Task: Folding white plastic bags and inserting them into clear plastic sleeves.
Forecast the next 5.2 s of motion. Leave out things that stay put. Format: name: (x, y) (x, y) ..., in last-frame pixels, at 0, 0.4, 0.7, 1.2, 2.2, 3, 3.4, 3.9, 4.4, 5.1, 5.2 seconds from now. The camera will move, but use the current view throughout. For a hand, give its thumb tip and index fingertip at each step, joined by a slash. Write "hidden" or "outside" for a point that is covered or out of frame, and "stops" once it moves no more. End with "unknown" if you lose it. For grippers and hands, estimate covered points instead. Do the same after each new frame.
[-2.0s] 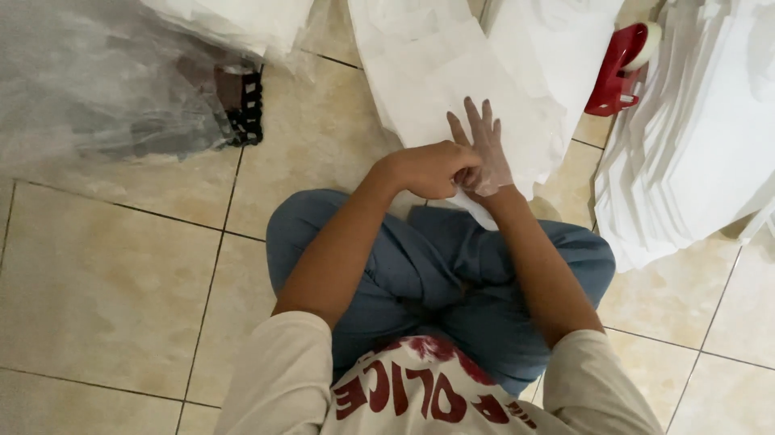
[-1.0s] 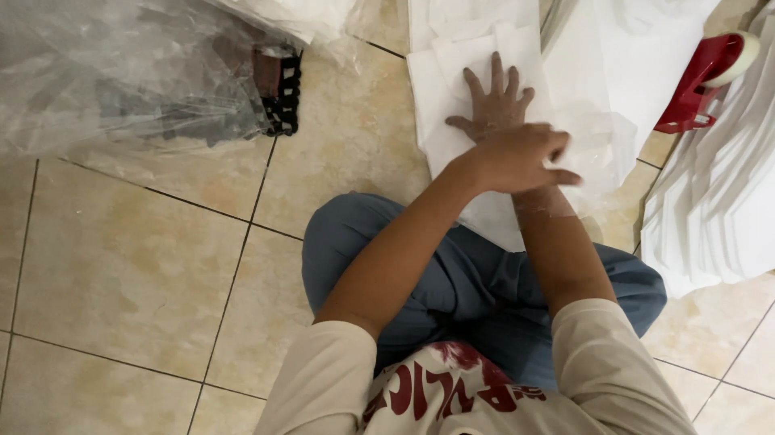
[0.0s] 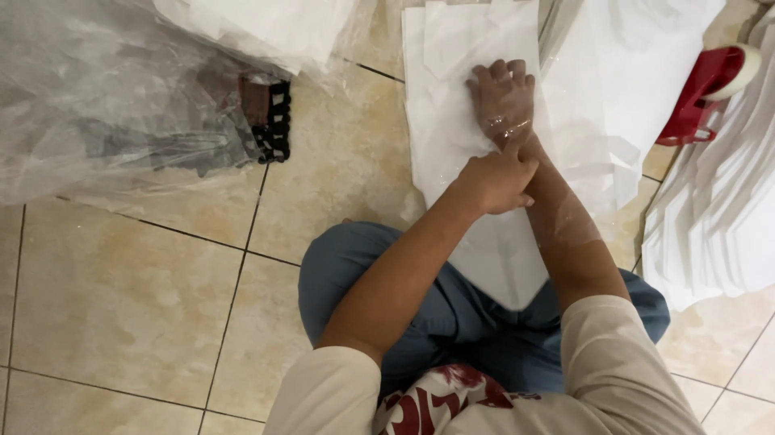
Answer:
clear plastic sleeve with white bags: (484, 103) (483, 104) (481, 104) (471, 102) (476, 126) (467, 124) (465, 114) (463, 108) (461, 101) (470, 81) (471, 77)
white folded bag with handles: (487, 193) (485, 207) (485, 205) (473, 204) (475, 200) (459, 143) (458, 113) (457, 88) (461, 86) (471, 60) (472, 56)
left hand: (529, 202)/(520, 176) (531, 200)/(517, 181) (535, 198)/(521, 179) (543, 206)/(524, 183) (546, 217)/(532, 192) (533, 225)/(528, 194) (522, 219)/(532, 171) (514, 197)/(519, 137) (459, 144)/(435, 121) (466, 167)/(441, 131) (461, 166)/(440, 131)
right hand: (468, 84)/(479, 69) (456, 92)/(469, 60) (469, 80)/(482, 67) (476, 81)/(482, 73) (467, 115)/(475, 96) (452, 114)/(490, 80) (431, 157)/(461, 115) (444, 140)/(466, 107) (426, 206)/(439, 165) (463, 237)/(462, 211) (503, 245)/(489, 227)

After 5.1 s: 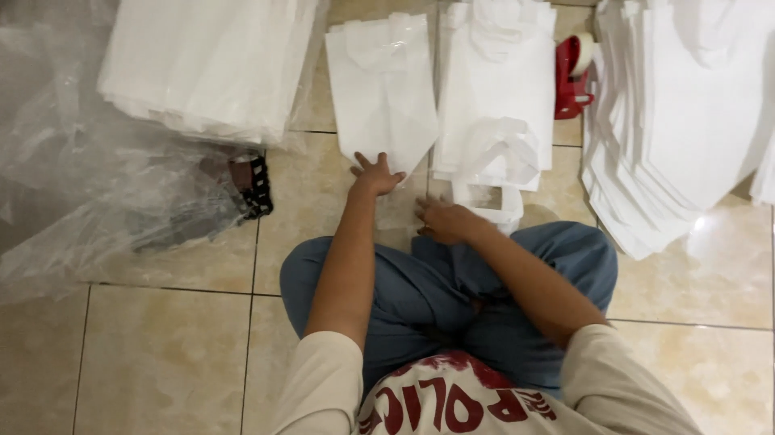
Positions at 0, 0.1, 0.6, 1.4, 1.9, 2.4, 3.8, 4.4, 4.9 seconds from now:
clear plastic sleeve with white bags: (385, 111) (385, 109) (380, 83) stops
white folded bag with handles: hidden hidden (498, 94) (619, 71) (517, 103) (505, 105) (416, 111) (399, 93) (432, 96)
left hand: (404, 172)/(381, 155) (401, 173)/(381, 155) (465, 225)/(451, 169) (461, 203)/(447, 159) (471, 161)/(461, 155) (463, 151)/(448, 170) (395, 134)/(377, 113) (386, 122)/(369, 98) (363, 127)/(344, 105)
right hand: (420, 228)/(416, 209) (448, 220)/(435, 211) (534, 149)/(554, 141) (598, 122)/(614, 112) (496, 148)/(500, 126) (485, 152)/(486, 129) unknown

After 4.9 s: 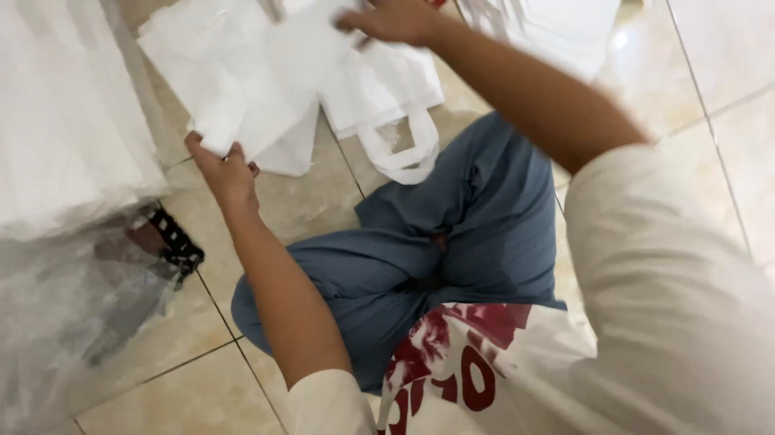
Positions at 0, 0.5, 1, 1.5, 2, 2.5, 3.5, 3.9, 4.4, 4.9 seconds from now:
clear plastic sleeve with white bags: (224, 79) (224, 79) (224, 79) (224, 79) (224, 79) (224, 79) (231, 99) (235, 92) (240, 95) (237, 101)
white folded bag with handles: (276, 75) (329, 131) (326, 151) (332, 148) (359, 113) (409, 152) (396, 179) (394, 181) (383, 183) (389, 192)
left hand: (232, 141)/(197, 130) (231, 179)/(212, 154) (234, 169)/(226, 144) (244, 149)/(238, 126) (302, 172)/(262, 146) (333, 196)/(321, 180) (287, 156)/(282, 154) (305, 181)/(299, 178) (302, 184)/(293, 181) (302, 186)/(289, 166)
right hand: (365, 37)/(370, 33) (423, 68)/(450, 28) (403, 119)/(408, 117) (366, 116)/(378, 111) (423, 90)/(407, 63) (456, 110)/(432, 89) (451, 141)/(435, 119) (440, 147)/(429, 123) (426, 155)/(416, 129) (371, 157)/(375, 145)

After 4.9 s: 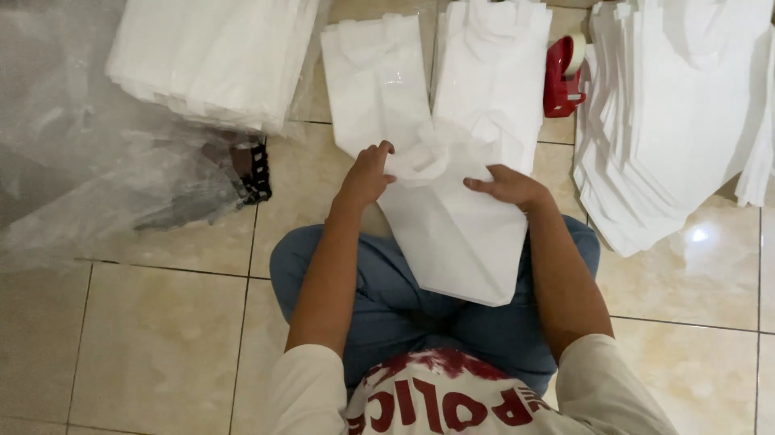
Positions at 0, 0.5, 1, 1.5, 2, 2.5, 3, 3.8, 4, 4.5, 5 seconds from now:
clear plastic sleeve with white bags: (378, 91) (374, 85) (374, 81) (378, 86) (376, 87) (372, 86) (368, 88) (364, 92) (365, 97) stops
white folded bag with handles: (454, 217) (446, 204) (445, 203) (445, 193) (463, 210) (456, 226) (464, 210) (472, 224) (481, 224) (459, 228) (483, 246)
left hand: (390, 176)/(389, 156) (368, 176)/(364, 163) (366, 175)/(356, 165) (367, 192)/(362, 172) (368, 186)/(363, 171) (376, 181)/(368, 181) (372, 181)/(354, 164) (368, 197)/(345, 164) (372, 190)/(341, 160) (375, 166)/(357, 158) (368, 139)/(369, 144)
right hand: (460, 181)/(464, 176) (472, 173)/(468, 164) (466, 161)/(465, 145) (466, 164)/(478, 144) (479, 172)/(479, 139) (462, 184)/(457, 158) (480, 169)/(484, 144) (478, 189)/(474, 147) (498, 185)/(491, 147) (479, 205)/(474, 176) (488, 208)/(470, 173)

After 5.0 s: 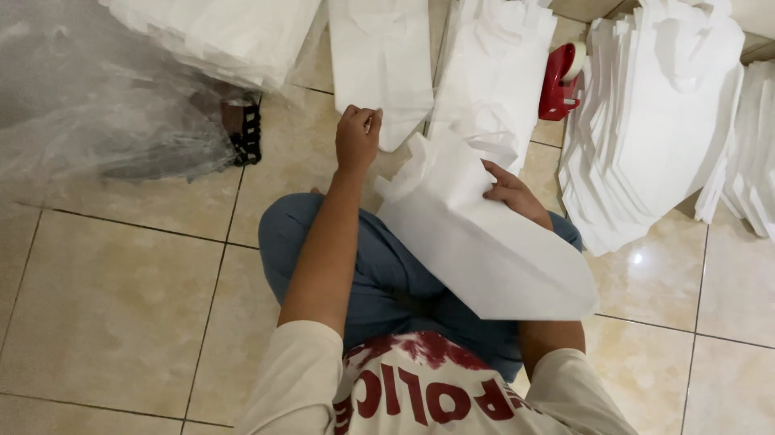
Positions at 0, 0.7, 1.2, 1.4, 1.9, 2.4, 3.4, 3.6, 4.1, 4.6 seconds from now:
white folded bag with handles: (478, 230) (444, 208) (433, 201) (434, 195) (455, 199) (435, 220) (436, 234) (438, 234) (440, 215) (425, 187)
left hand: (377, 110)/(376, 117) (373, 162)/(374, 157) (371, 153)/(365, 142) (376, 158)/(354, 138) (358, 150)/(348, 133) (367, 150)/(336, 133) (378, 143)/(362, 143) (368, 125)/(356, 131) (369, 119)/(358, 121) (362, 123)/(358, 113)
right hand: (488, 193)/(474, 158) (463, 164)/(473, 163) (450, 179)/(476, 177) (465, 179)/(468, 157) (487, 159)/(488, 138) (464, 188)/(471, 167) (459, 183)/(451, 161) (459, 186)/(452, 159) (457, 166)/(447, 139) (455, 144)/(455, 128)

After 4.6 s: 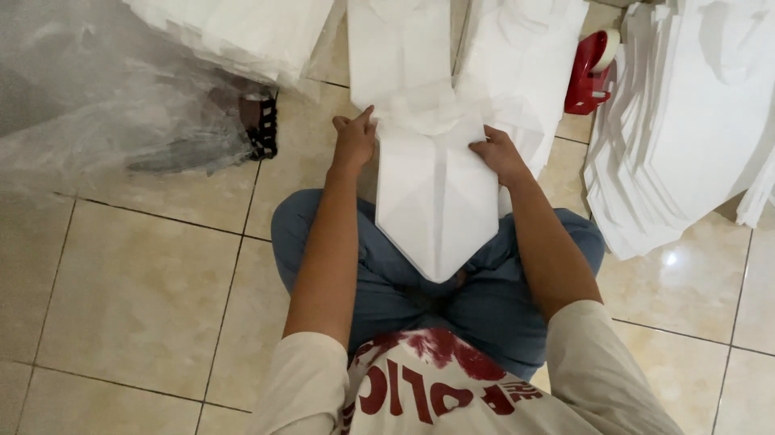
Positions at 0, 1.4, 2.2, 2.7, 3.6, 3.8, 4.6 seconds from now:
clear plastic sleeve with white bags: (401, 60) (402, 49) (401, 42) (399, 35) (397, 31) stops
white folded bag with handles: (437, 187) (418, 133) (413, 95) (413, 79) (407, 64) (407, 59) (407, 55)
left hand: (374, 121)/(371, 111) (391, 151)/(389, 141) (391, 157)/(400, 129) (390, 143)/(401, 126) (388, 138)/(403, 124) stops
right hand: (470, 143)/(470, 126) (385, 87)/(393, 67) (376, 41)/(383, 19) (374, 29)/(383, 1) (369, 18)/(388, 4) (358, 32)/(366, 6) (370, 28)/outside

